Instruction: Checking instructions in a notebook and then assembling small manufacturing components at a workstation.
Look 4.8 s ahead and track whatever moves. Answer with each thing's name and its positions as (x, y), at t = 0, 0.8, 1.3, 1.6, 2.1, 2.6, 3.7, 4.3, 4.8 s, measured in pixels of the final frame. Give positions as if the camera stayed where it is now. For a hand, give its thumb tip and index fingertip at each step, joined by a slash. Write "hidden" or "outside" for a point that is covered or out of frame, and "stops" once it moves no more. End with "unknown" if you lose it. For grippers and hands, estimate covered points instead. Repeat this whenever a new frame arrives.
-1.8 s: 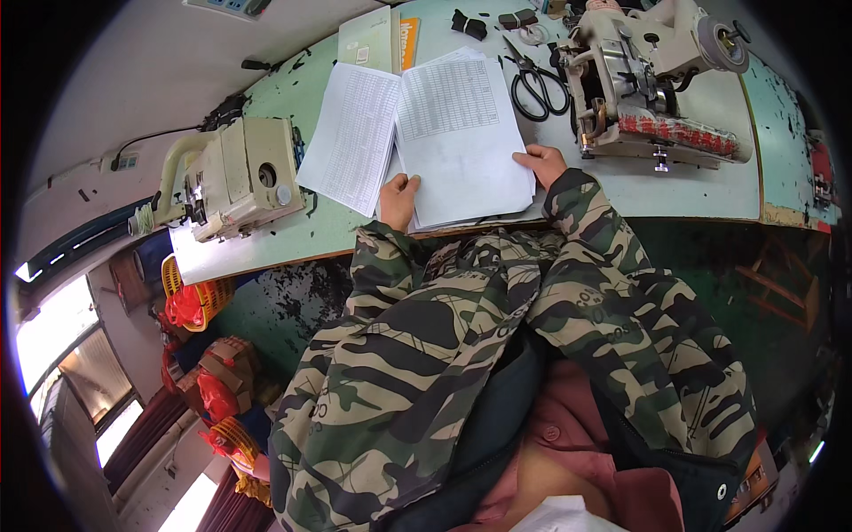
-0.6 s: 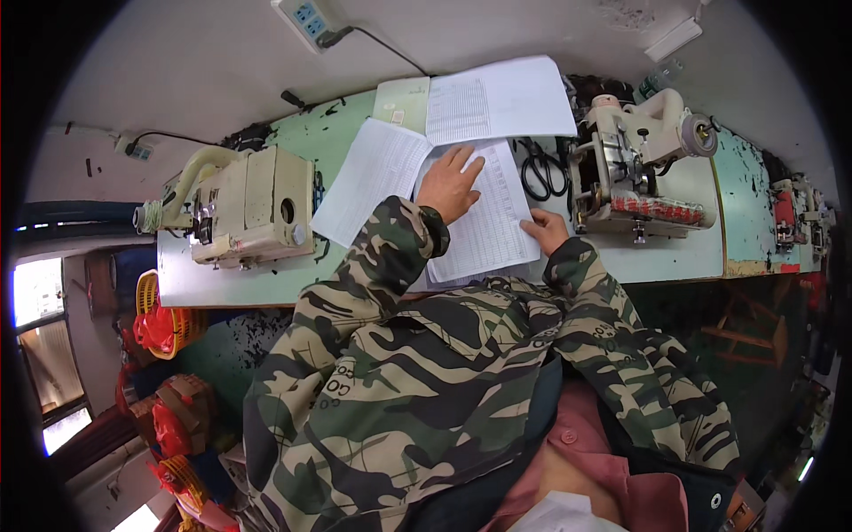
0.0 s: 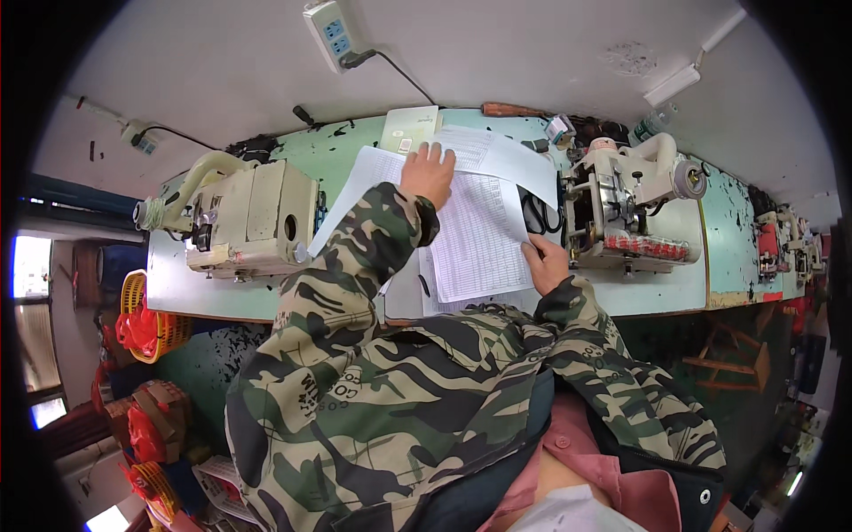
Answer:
stapled white printed sheets: (477, 233) (477, 215) (448, 247) (432, 284) (392, 275) (402, 282) (421, 257) (434, 237) (469, 244)
left hand: (446, 187)/(450, 156) (436, 162)/(428, 126) (388, 209)/(368, 184) (396, 241)/(387, 211) (358, 282)/(339, 270) (370, 272)/(364, 244) (348, 266)/(331, 268) (367, 227)/(364, 219) (396, 198)/(400, 198)
right hand: (525, 248)/(523, 238) (533, 237)/(526, 223) (510, 244)/(496, 231) (489, 270)/(470, 263) (486, 269)/(470, 259) (480, 288)/(464, 283) (498, 253)/(491, 244) (499, 255)/(494, 246) (511, 263)/(496, 237)

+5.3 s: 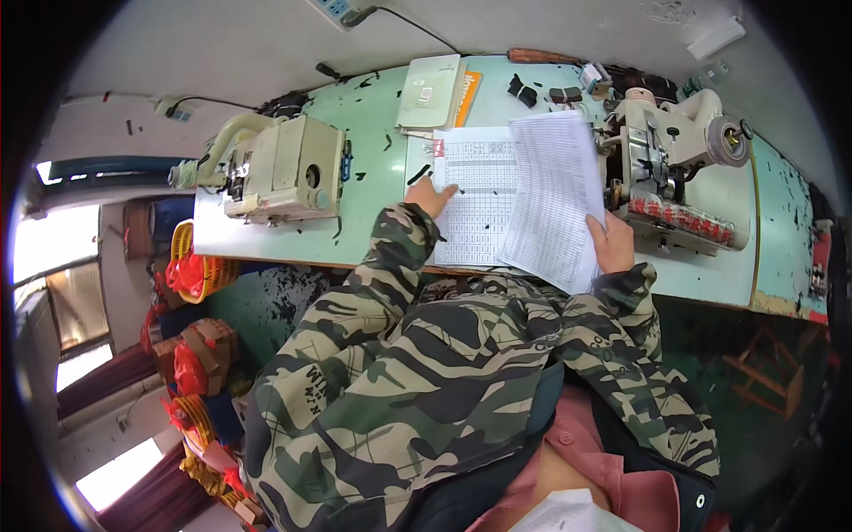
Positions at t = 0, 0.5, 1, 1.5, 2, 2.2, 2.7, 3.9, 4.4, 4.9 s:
stapled white printed sheets: (555, 197) (581, 220) (533, 220) hidden hidden hidden hidden hidden hidden hidden
printed forms with pink corner mark: (477, 196) (477, 176) (479, 171) (511, 216) (522, 218) (527, 210) (435, 68) (420, 96) stops
pale green and orange notebooks: (435, 92) (435, 92) (435, 92) (435, 92) (442, 98) (429, 103) (373, 221) (377, 159) (416, 164) (445, 194)
left hand: (454, 191)/(431, 188) (453, 168)/(447, 161) (462, 169)/(470, 152) (483, 190)/(487, 175) (441, 127)/(417, 118) (431, 132)/(426, 126) (376, 260)/(378, 254) (371, 203)/(383, 189) (452, 197)/(464, 181) (453, 181)/(472, 198)
right hand: (588, 220)/(589, 212) (606, 254)/(607, 249) (522, 231)/(521, 229) (519, 245)/(521, 238) (532, 252)/(535, 241) (540, 239)/(541, 230) (442, 103)/(451, 90) (440, 156)/(434, 165) (428, 228)/(444, 208) (448, 230)/(473, 213)

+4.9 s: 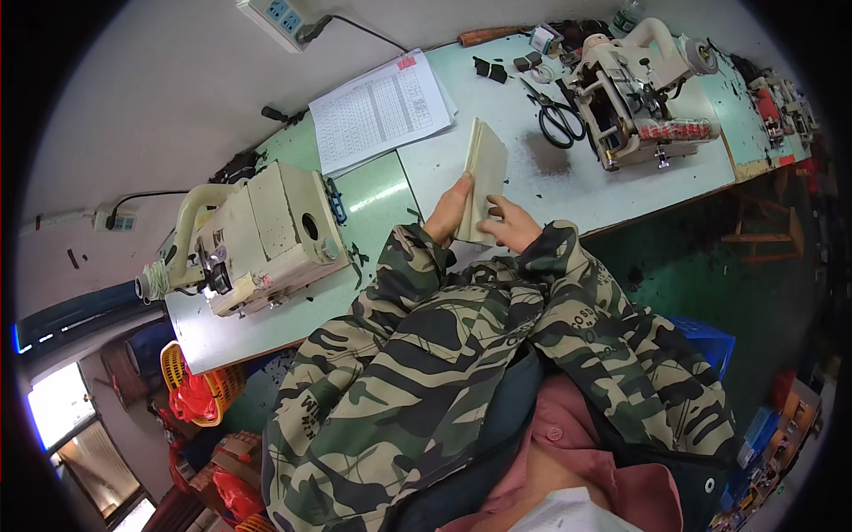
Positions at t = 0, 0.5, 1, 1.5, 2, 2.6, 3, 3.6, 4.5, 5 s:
pale green and orange notebooks: (483, 180) (511, 188) (524, 180) (518, 183) (517, 179) (515, 185) (513, 187) (486, 189) (467, 188) (467, 188)
grey cardboard-backed slips with handwriting: hidden hidden hidden hidden hidden hidden hidden (497, 187) (484, 168) (472, 187)
left hand: (465, 173)/(482, 186) (454, 184)/(473, 188) (501, 182)/(505, 189) (470, 173)/(487, 181) (495, 186)/(496, 191) (469, 185)/(479, 189) (441, 187)/(454, 188) (427, 201)/(404, 180) (476, 225)/(469, 198) (463, 224)/(474, 223)
right hand: (481, 223)/(490, 199) (545, 213)/(533, 210) (497, 218)/(504, 199) (525, 211)/(514, 209) (511, 214)/(509, 206) (531, 217)/(520, 210) (550, 214)/(537, 215) (532, 218)/(527, 216) (509, 223)/(518, 200) (487, 198)/(492, 206)

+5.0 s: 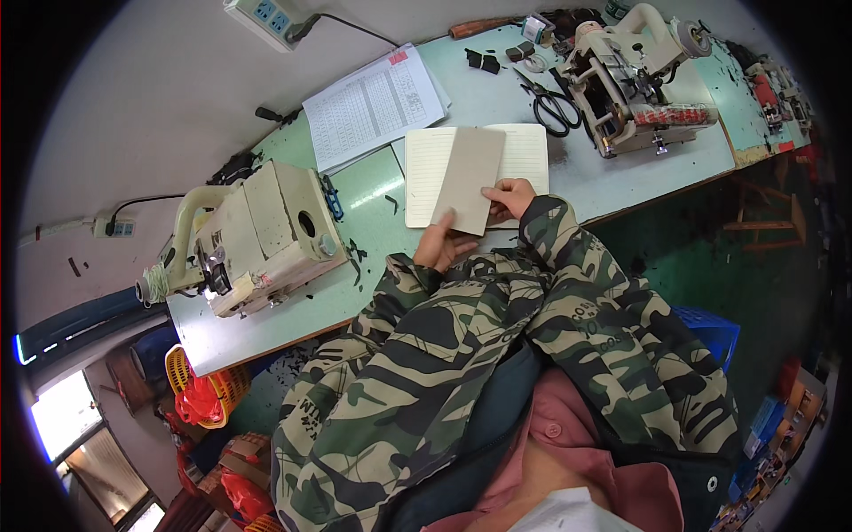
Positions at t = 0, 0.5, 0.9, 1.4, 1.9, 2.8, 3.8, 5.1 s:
grey cardboard-backed slips with handwriting: (469, 180) (489, 187) (493, 183) (483, 178) (471, 174) (482, 180) stops
left hand: (460, 217)/(471, 216) (454, 210)/(462, 213) (458, 193)/(475, 195) (444, 194)/(450, 193) (426, 196)/(433, 193) (455, 201)/(456, 199) stops
right hand: (484, 190)/(489, 198) (498, 195)/(497, 197) (503, 191)/(495, 193) (500, 188)/(497, 192) (515, 182)/(510, 182) (492, 197)/(492, 190) stops

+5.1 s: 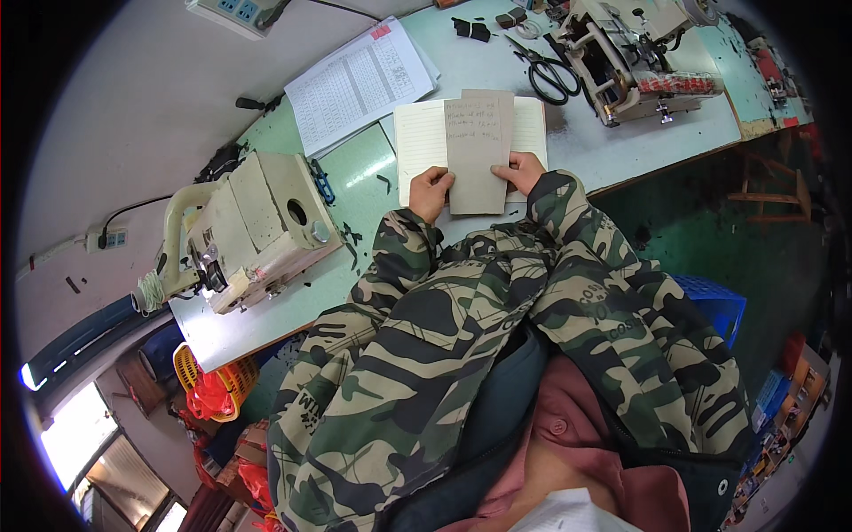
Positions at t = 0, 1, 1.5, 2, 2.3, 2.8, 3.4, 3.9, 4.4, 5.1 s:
left hand: (452, 177)/(454, 174) (451, 176)/(454, 174) (452, 176)/(455, 174) (447, 173)/(455, 173) (448, 171)/(456, 171) (453, 169)/(456, 173) (443, 164)/(445, 163) (450, 168)/(457, 166) (450, 168)/(457, 163) (460, 162)/(466, 160)

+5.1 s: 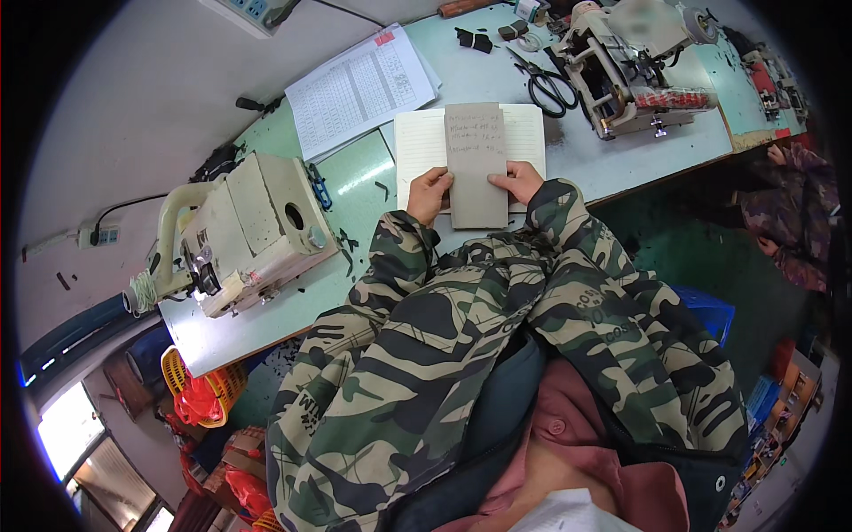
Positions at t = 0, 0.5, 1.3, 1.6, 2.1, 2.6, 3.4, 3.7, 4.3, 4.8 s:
left hand: (453, 176)/(458, 173) (440, 183)/(445, 180) (434, 178)/(436, 175) unknown

